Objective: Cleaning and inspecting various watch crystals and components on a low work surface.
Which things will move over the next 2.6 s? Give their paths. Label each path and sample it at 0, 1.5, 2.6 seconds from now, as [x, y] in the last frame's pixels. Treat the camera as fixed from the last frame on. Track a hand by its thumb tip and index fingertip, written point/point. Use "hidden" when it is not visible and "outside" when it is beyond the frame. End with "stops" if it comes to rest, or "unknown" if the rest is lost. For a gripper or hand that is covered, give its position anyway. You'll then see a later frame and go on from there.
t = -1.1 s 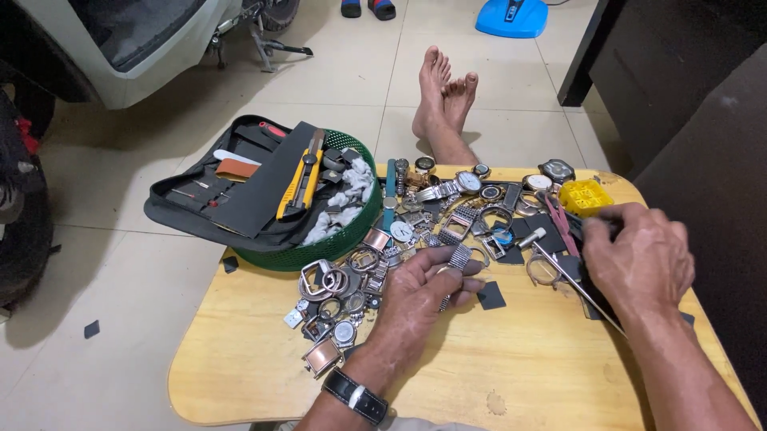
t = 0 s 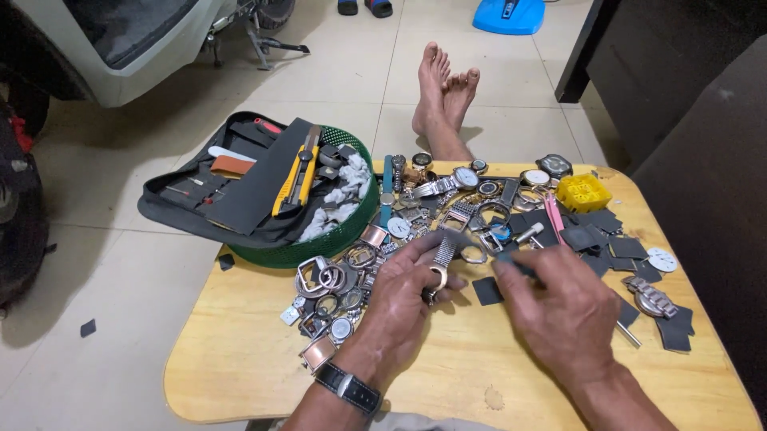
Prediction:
silver metal-band wristwatch: [440, 268] [427, 280] [446, 279]
teal-handled small tool: [511, 262] [485, 275] [605, 291]
left hand: [437, 280]/[447, 233] [432, 262]/[441, 237] [450, 254]/[461, 270]
right hand: [508, 263]/[515, 264] [486, 286]/[496, 277] [486, 277]/[504, 270]

